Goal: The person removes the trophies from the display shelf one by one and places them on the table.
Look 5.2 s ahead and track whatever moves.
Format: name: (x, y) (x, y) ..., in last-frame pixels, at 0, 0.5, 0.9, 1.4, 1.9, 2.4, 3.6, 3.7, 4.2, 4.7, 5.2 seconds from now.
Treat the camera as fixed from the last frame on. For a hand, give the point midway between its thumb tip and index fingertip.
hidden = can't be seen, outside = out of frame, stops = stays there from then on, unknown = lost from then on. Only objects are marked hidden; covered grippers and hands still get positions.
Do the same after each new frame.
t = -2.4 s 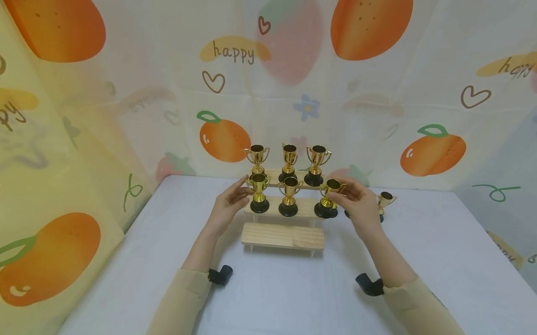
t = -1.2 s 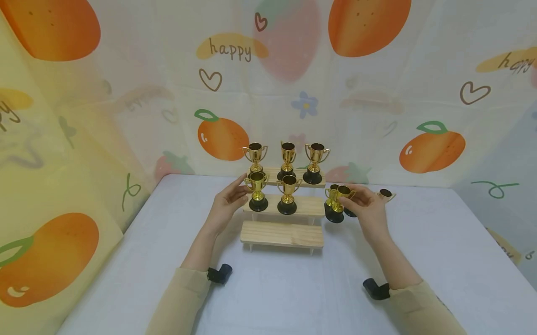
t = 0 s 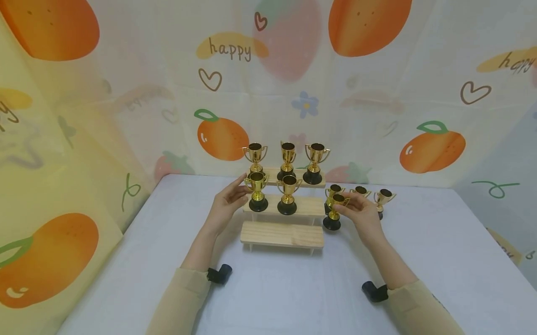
right hand: (331, 200) (329, 203) (329, 204) (328, 206) (329, 208) (328, 210) (327, 201) (328, 200) (332, 190) (325, 187) (308, 187)

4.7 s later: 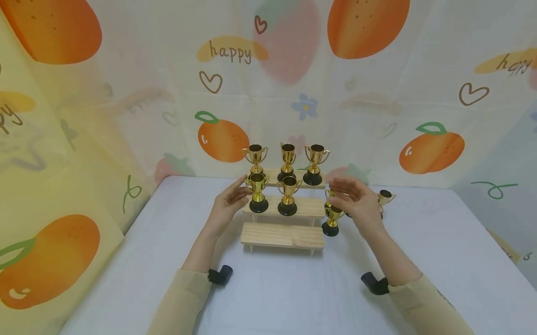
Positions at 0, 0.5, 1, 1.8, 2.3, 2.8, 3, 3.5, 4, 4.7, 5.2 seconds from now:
small rose-gold trophy with black base: (288, 196) (288, 196) (288, 196) (287, 196) (287, 197) (287, 196) (288, 196) (292, 195) (299, 194) (312, 193) (326, 192)
right hand: (325, 188) (308, 187) (293, 183) (285, 183) (284, 183) (284, 184) (285, 183) (287, 183) (296, 182) (310, 180) (326, 179)

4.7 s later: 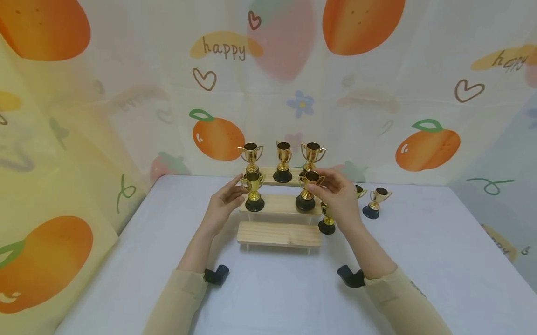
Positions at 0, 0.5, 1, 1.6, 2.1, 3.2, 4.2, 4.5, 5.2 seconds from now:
small rose-gold trophy with black base: (308, 192) (322, 191) (343, 189) (358, 191) (363, 197) (357, 210) (354, 216) stops
right hand: (306, 179) (322, 177) (344, 175) (360, 178) (362, 184) (354, 197) (351, 203) (350, 206) (349, 207)

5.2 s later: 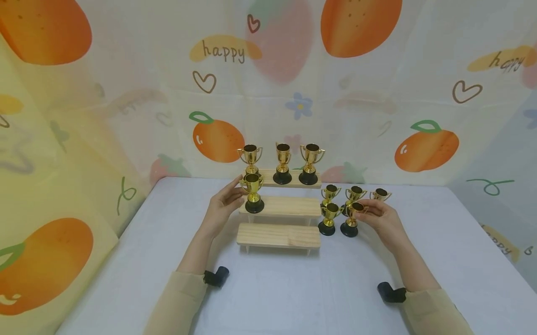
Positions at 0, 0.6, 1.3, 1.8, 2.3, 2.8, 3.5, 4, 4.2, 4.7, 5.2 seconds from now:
right hand: (349, 208) (349, 209) (350, 208) (354, 199) (346, 189) (310, 191) (268, 181) (256, 178) (251, 179) (247, 180) (247, 181)

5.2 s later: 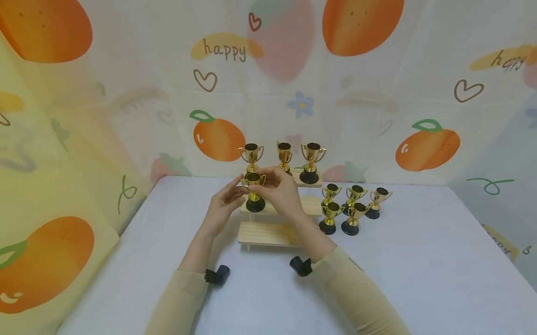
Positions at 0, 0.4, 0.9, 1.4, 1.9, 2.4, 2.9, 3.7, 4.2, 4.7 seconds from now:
small gold trophy with black base: (254, 192) (257, 192) (267, 193) (291, 194) (316, 191) (342, 187) (368, 190) (393, 203) (385, 214) (381, 219)
right hand: (248, 180) (250, 179) (261, 179) (287, 181) (314, 177) (342, 174) (369, 177) (393, 192) (383, 203) (379, 206)

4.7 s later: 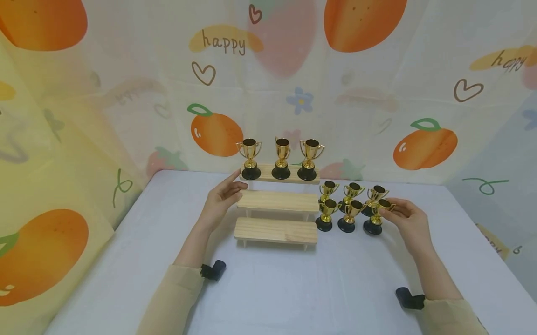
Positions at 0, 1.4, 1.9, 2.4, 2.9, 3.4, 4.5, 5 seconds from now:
right hand: (376, 204) (375, 209) (375, 209) (377, 204) (384, 192) (364, 171) (311, 148) (306, 148)

